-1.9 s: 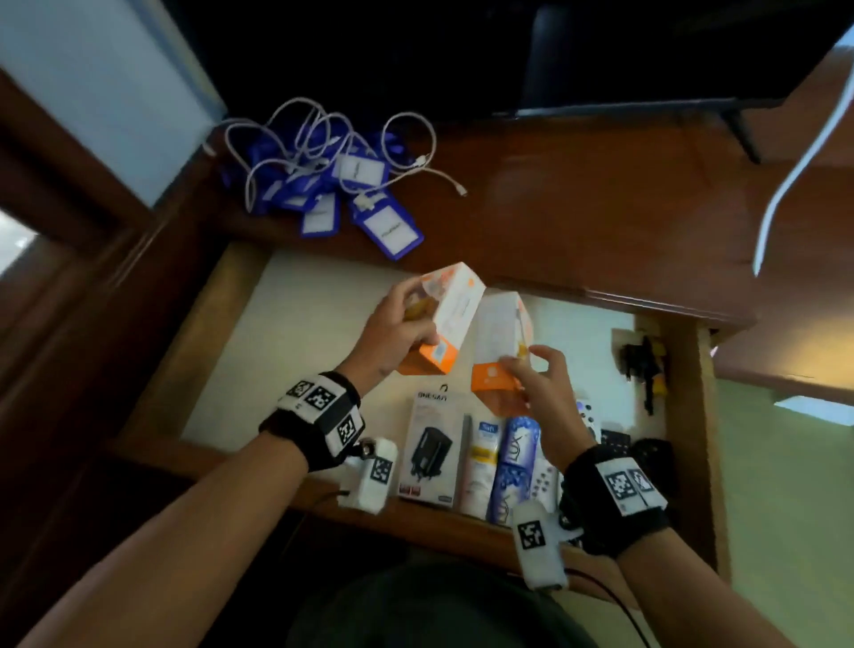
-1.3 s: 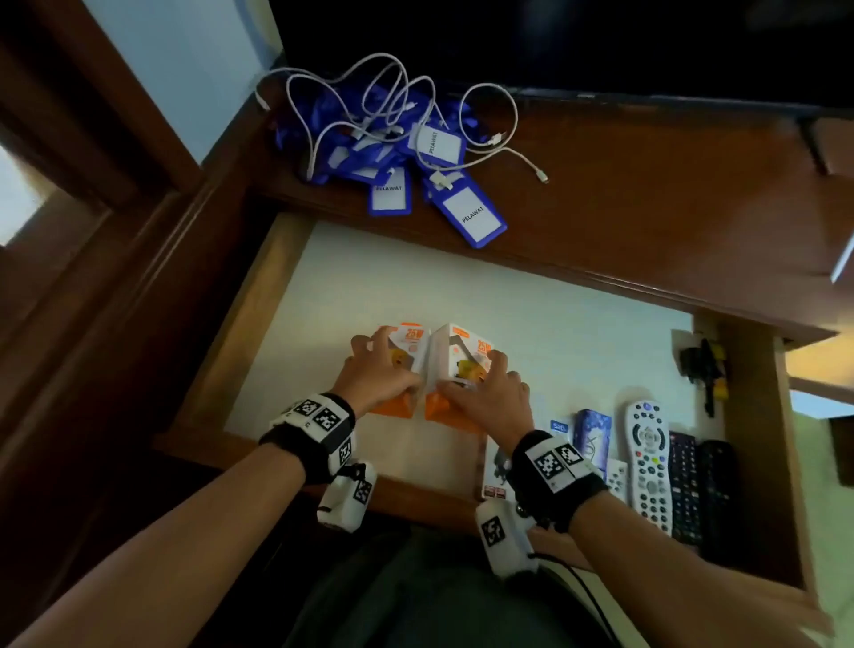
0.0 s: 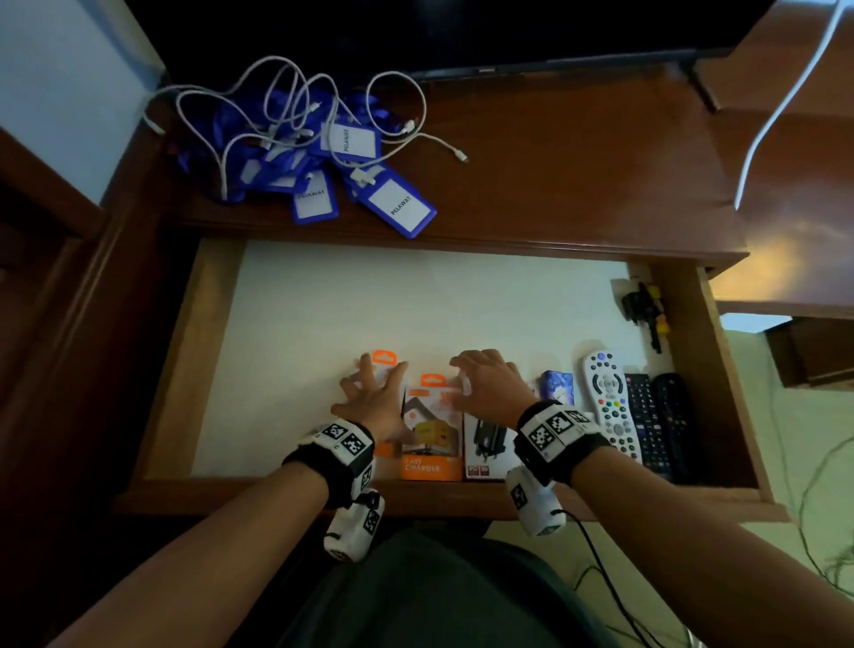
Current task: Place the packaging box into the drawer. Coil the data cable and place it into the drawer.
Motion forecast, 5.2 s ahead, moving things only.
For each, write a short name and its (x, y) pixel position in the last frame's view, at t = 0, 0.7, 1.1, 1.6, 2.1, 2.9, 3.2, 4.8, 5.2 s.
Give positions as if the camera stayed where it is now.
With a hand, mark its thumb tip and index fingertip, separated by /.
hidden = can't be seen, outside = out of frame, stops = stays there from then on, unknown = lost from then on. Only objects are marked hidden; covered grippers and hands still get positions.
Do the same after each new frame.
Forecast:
orange and white charger box: (380, 401) (375, 430) (376, 431) (374, 419) stops
long white data cable: (274, 114) (274, 114) (274, 114) (274, 114) (288, 117) (291, 97) (331, 50) outside outside
left hand: (417, 439)/(404, 364) (380, 442)/(367, 380) (386, 443)/(361, 376) (361, 364)/(340, 333) (269, 152)/(252, 116) (226, 22)/(240, 26) outside outside outside
right hand: (449, 395)/(450, 360) (460, 384)/(457, 366) (456, 402)/(451, 383) (441, 290)/(444, 273) (429, 250)/(460, 204) (411, 205)/(449, 184) (326, 78)/(340, 72) (496, 138)/(479, 157) outside

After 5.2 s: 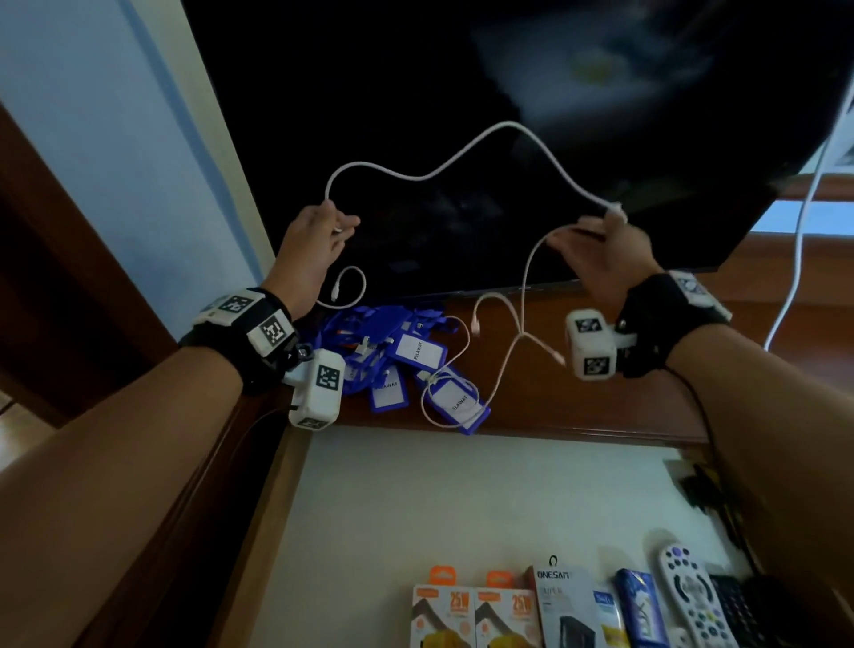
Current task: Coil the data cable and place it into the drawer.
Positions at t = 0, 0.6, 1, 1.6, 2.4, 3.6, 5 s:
long white data cable: (480, 138) (493, 234) (540, 226) (496, 423) (515, 441) (433, 448) (432, 458)
left hand: (331, 208)/(349, 225) (353, 189)/(368, 200) (377, 200)/(392, 218) (438, 368)/(453, 393) (435, 498)/(432, 522) (352, 456)/(337, 488) (412, 417)/(413, 460)
right hand: (605, 210)/(573, 224) (625, 318)/(613, 320) (579, 384)/(575, 408) (583, 404)/(586, 406) (566, 416)/(559, 434) (515, 448)/(535, 454) (473, 434)/(464, 452)

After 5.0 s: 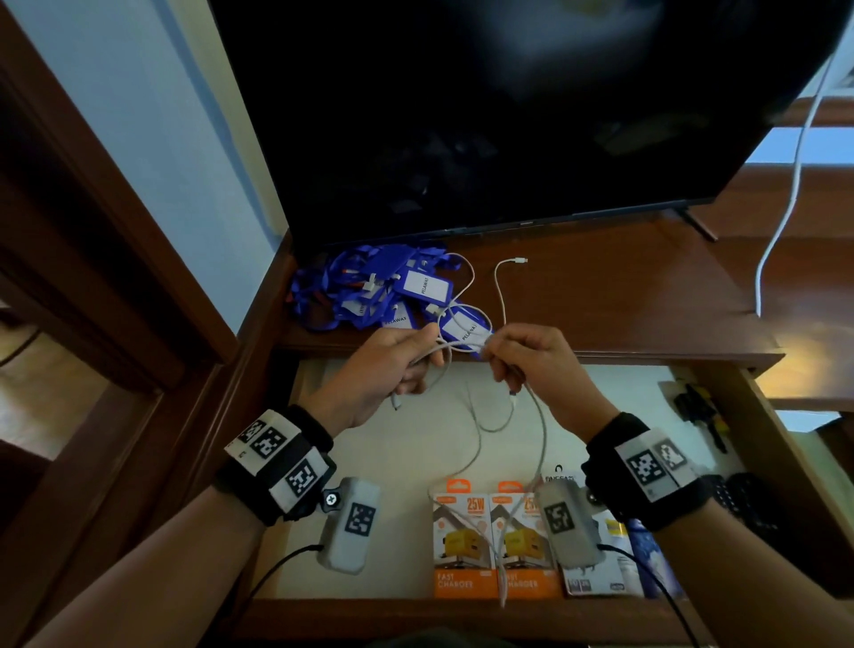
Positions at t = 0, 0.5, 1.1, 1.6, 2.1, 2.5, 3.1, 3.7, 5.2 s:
long white data cable: (460, 354) (448, 370) (449, 382) (443, 324) (383, 283) (389, 359) (432, 331) (386, 286) (373, 288)
left hand: (436, 324)/(439, 363) (443, 329)/(448, 373) (446, 333)/(444, 371) (399, 283)/(412, 309) (345, 252)/(359, 274) (383, 268)/(412, 298) (422, 303)/(437, 353) (359, 262)/(373, 287) (342, 257)/(372, 279)
right hand: (493, 340)/(485, 358) (459, 337)/(466, 341) (455, 344)/(463, 381) (485, 339)/(495, 355) (462, 372)/(479, 387) (414, 391)/(421, 411) (463, 303)/(462, 332) (471, 360)/(479, 372) (434, 374)/(435, 381)

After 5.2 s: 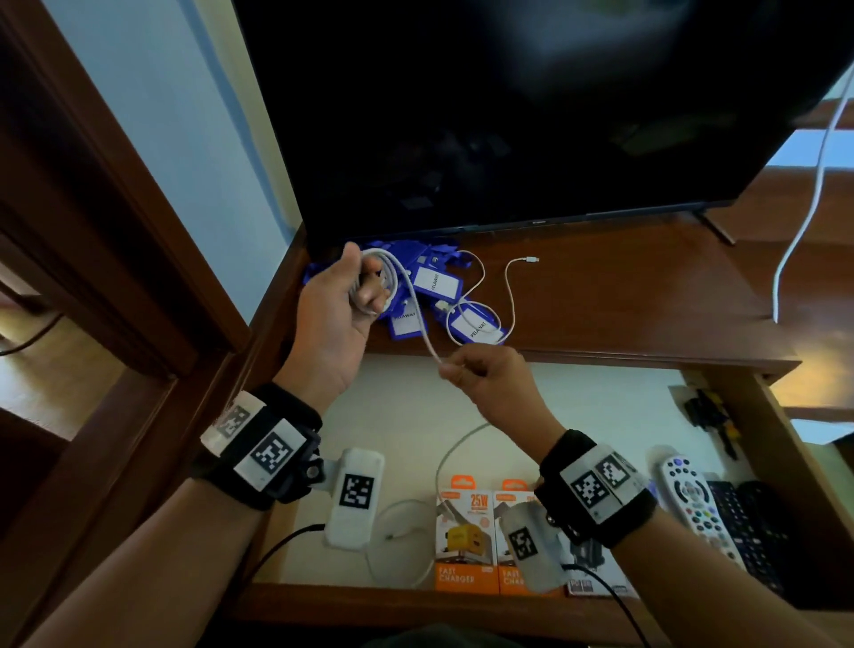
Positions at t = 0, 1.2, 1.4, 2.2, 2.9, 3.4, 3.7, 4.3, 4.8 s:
long white data cable: (383, 281) (441, 355) (446, 365) (369, 283) (426, 345) (420, 338) (384, 310) (417, 350) (412, 344)
left hand: (354, 249)/(383, 270) (431, 312)/(431, 352) (446, 333)/(430, 365) (338, 260)/(355, 286) (423, 318)/(430, 362) (400, 300)/(408, 337) (355, 284)/(374, 304) (421, 326)/(432, 364) (392, 309)/(405, 341)
right hand: (442, 368)/(442, 375) (458, 324)/(446, 350) (455, 328)/(445, 358) (439, 370)/(443, 375) (454, 330)/(451, 341) (463, 354)/(467, 361) (460, 366)/(458, 382) (430, 357)/(427, 382) (465, 353)/(480, 365)

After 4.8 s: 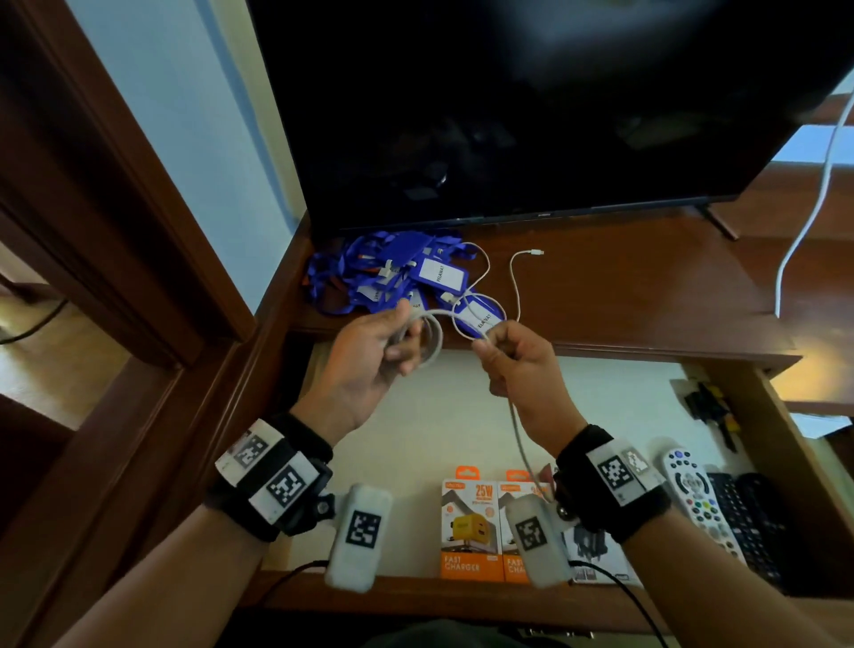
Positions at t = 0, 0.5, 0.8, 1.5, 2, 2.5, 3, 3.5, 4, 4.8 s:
long white data cable: (424, 335) (399, 298) (413, 329) (458, 378) (475, 396) (461, 368) (462, 378) (444, 365) (446, 366) (441, 354)
left hand: (405, 300)/(420, 331) (391, 279)/(398, 317) (419, 311)/(423, 340) (447, 343)/(460, 377) (472, 352)/(471, 387) (452, 324)/(454, 361) (468, 357)/(478, 355) (435, 356)/(444, 345) (436, 356)/(446, 350) (448, 335)/(453, 326)
right hand: (476, 344)/(492, 356) (451, 387)/(461, 393) (440, 384)/(441, 393) (466, 348)/(483, 348) (492, 342)/(509, 344) (464, 346)/(455, 361) (460, 356)/(461, 371) (484, 362)/(479, 370) (495, 341)/(481, 334) (461, 340)/(457, 362)

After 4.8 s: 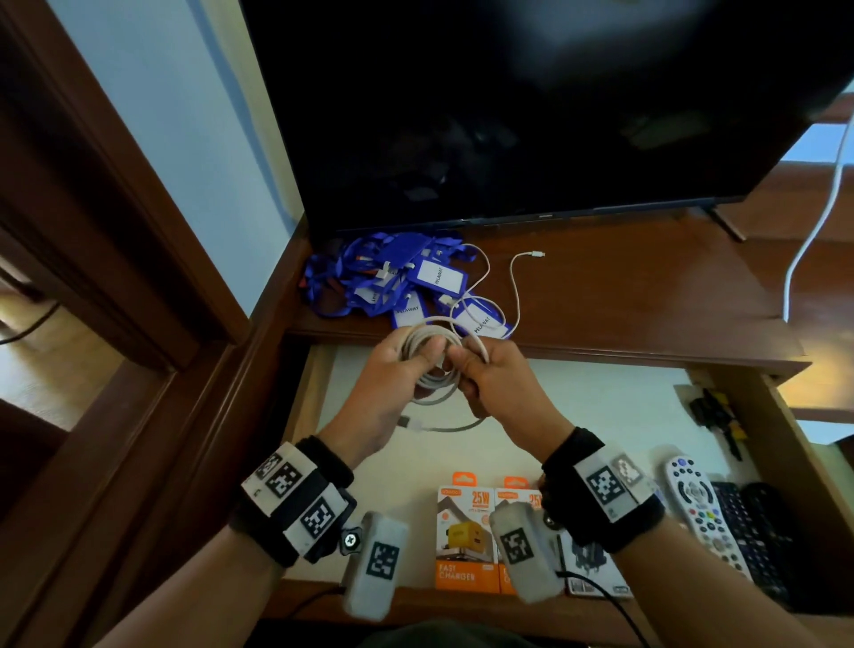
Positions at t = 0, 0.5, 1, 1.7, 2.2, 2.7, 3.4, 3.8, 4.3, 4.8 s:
left hand: (441, 341)/(446, 332) (437, 337)/(447, 354) (414, 341)/(421, 362) (414, 331)/(434, 345) (426, 327)/(439, 339) (428, 328)/(437, 352) (419, 322)/(431, 330) (428, 335)/(421, 356) (438, 346)/(445, 356) (446, 356)/(445, 363)
right hand: (454, 346)/(449, 369) (466, 343)/(456, 369) (485, 340)/(479, 358) (514, 351)/(501, 356) (460, 353)/(446, 347) (457, 359)/(447, 361) (445, 352)/(432, 356) (445, 376)/(436, 370) (447, 386)/(445, 380) (445, 394)/(433, 364)

